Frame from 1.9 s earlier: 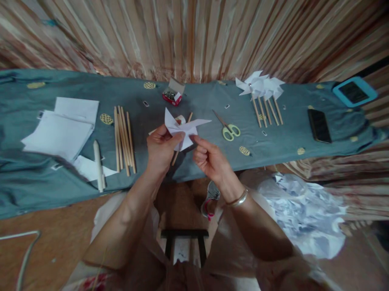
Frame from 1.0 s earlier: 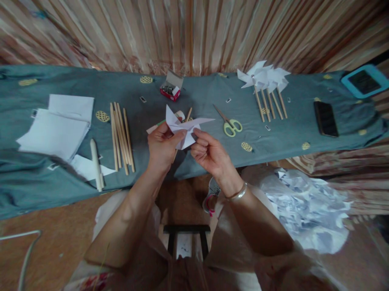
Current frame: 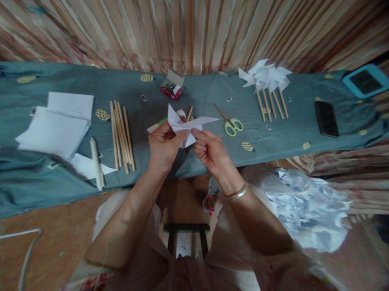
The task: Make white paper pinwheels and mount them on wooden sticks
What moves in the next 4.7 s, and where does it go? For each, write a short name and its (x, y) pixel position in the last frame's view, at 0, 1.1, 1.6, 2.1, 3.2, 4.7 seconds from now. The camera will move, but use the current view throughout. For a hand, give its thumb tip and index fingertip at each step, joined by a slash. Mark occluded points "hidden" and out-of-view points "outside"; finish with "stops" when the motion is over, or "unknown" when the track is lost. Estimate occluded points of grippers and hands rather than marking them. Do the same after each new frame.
white paper pinwheel: (187, 129) (185, 128) (184, 127) (184, 130) (191, 137) (178, 128)
left hand: (191, 130)/(184, 123) (191, 132)/(185, 123) (186, 130)/(180, 123) (185, 133)/(179, 125) (193, 140)/(190, 139) (179, 128)/(174, 125)
right hand: (190, 131)/(207, 140) (189, 132)/(201, 139) (189, 131)/(193, 136) (207, 125)/(211, 130) (191, 139)/(191, 135) (205, 143)/(201, 147)

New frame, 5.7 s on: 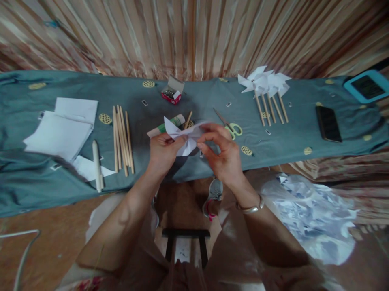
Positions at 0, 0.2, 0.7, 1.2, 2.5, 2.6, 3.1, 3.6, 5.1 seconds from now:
white paper pinwheel: (185, 136) (189, 138) (189, 140) (189, 139) (189, 140) (189, 140) (189, 141) (192, 142) (187, 136)
left hand: (190, 137)/(186, 136) (194, 139)/(189, 139) (195, 141)/(190, 141) (196, 141)/(191, 141) (194, 142)/(191, 141) (195, 143)/(190, 141) (196, 143)/(190, 137) (196, 143)/(189, 141) (186, 138)/(186, 138)
right hand: (200, 144)/(198, 145) (195, 143)/(196, 144) (194, 144)/(196, 143) (194, 144)/(196, 143) (193, 144)/(196, 146) (192, 144)/(195, 146) (193, 143)/(196, 143) (194, 143)/(194, 138) (188, 136)/(189, 134)

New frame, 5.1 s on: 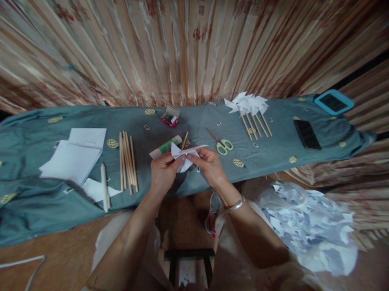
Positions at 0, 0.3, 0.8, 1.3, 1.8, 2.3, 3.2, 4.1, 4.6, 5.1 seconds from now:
white paper pinwheel: (185, 155) (186, 156) (186, 156) (187, 158) (187, 158) (188, 156) (189, 156) (187, 164) (187, 172) (187, 174)
left hand: (185, 157)/(185, 156) (184, 157)/(185, 159) (185, 158)/(184, 162) (185, 159)/(184, 162) (186, 159)/(186, 161) (189, 158)/(187, 157) (188, 158)/(187, 154) (185, 163)/(183, 161) (181, 168)/(182, 169) (183, 170)/(185, 170)
right hand: (186, 156)/(187, 153) (186, 156)/(187, 154) (187, 156)/(188, 154) (187, 157)/(187, 155) (187, 157)/(188, 156) (188, 157)/(189, 155) (189, 157)/(191, 155) (192, 164)/(189, 161) (195, 172)/(186, 168) (194, 174)/(188, 170)

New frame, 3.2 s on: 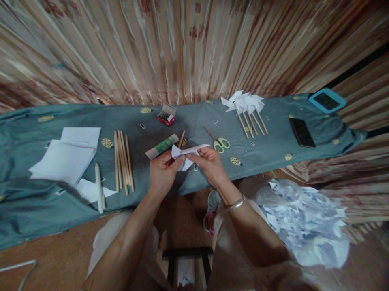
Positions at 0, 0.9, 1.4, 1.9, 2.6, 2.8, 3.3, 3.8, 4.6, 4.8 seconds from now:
white paper pinwheel: (185, 154) (183, 162) (183, 171) (184, 172) (182, 171) (186, 166) (191, 165) (187, 162) (200, 145) (202, 144)
left hand: (184, 156)/(184, 153) (181, 162)/(180, 160) (177, 167)/(178, 167) (179, 169)/(181, 168) (184, 172)/(183, 173) (190, 168)/(184, 166) (195, 167)/(189, 165) (191, 165)/(184, 163) (173, 153)/(175, 153) (178, 159)/(179, 152)
right hand: (185, 155)/(187, 153) (189, 162)/(186, 159) (191, 170)/(183, 167) (190, 172)/(184, 168) (188, 170)/(185, 169) (189, 166)/(188, 166) (193, 165)/(192, 166) (186, 164)/(185, 164) (203, 145)/(202, 145) (204, 145)/(202, 144)

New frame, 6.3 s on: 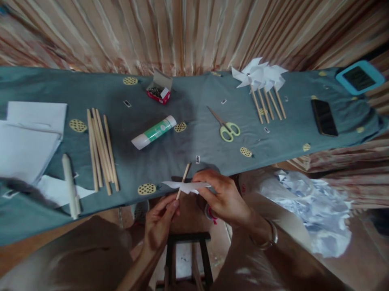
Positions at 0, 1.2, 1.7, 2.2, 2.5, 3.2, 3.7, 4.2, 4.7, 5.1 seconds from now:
white paper pinwheel: (187, 187) (185, 178) (184, 178) (184, 178) (185, 175) (183, 168) stops
wooden stick: (181, 188) (181, 185) (180, 185) (180, 186) (179, 190) (183, 238) (181, 257) (181, 253) stops
left hand: (179, 201)/(178, 196) (179, 201)/(180, 197) (179, 201)/(180, 196) (179, 202)/(179, 197) (180, 202)/(180, 196) (189, 211)/(186, 200) (190, 217)/(186, 204) (189, 213)/(186, 203) stops
right hand: (197, 185)/(191, 186) (197, 176)/(190, 176) (196, 176)/(188, 174) (195, 175)/(189, 175) (191, 172)/(187, 173) (188, 167)/(193, 167) stops

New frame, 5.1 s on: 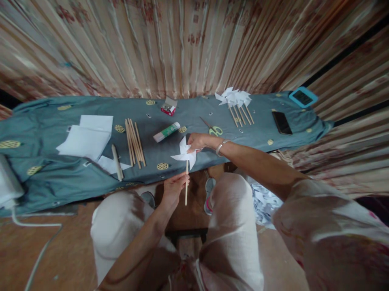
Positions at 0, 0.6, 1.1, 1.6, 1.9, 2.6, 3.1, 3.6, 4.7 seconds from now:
white paper pinwheel: (186, 153) (186, 153) (185, 149) (199, 118) (202, 114) (196, 108) (197, 108) (200, 111) (197, 109)
wooden stick: (187, 179) (187, 180) (184, 178) (191, 146) (193, 139) (191, 134) stops
small metal thumbtack: hidden hidden hidden (199, 118) (202, 114) (196, 108) (197, 108) (200, 111) (197, 109)
left hand: (192, 176)/(188, 173) (192, 177)/(188, 174) (189, 174)/(186, 171) (196, 143)/(192, 142) (200, 136)/(195, 136) (195, 132)/(191, 131) stops
right hand: (189, 155)/(192, 154) (188, 155)/(192, 153) (184, 150)/(190, 150) (214, 115)/(213, 116) (212, 114)/(212, 115) (202, 115)/(203, 125) (196, 117)/(198, 130) (214, 113)/(214, 117) (201, 120)/(202, 127)

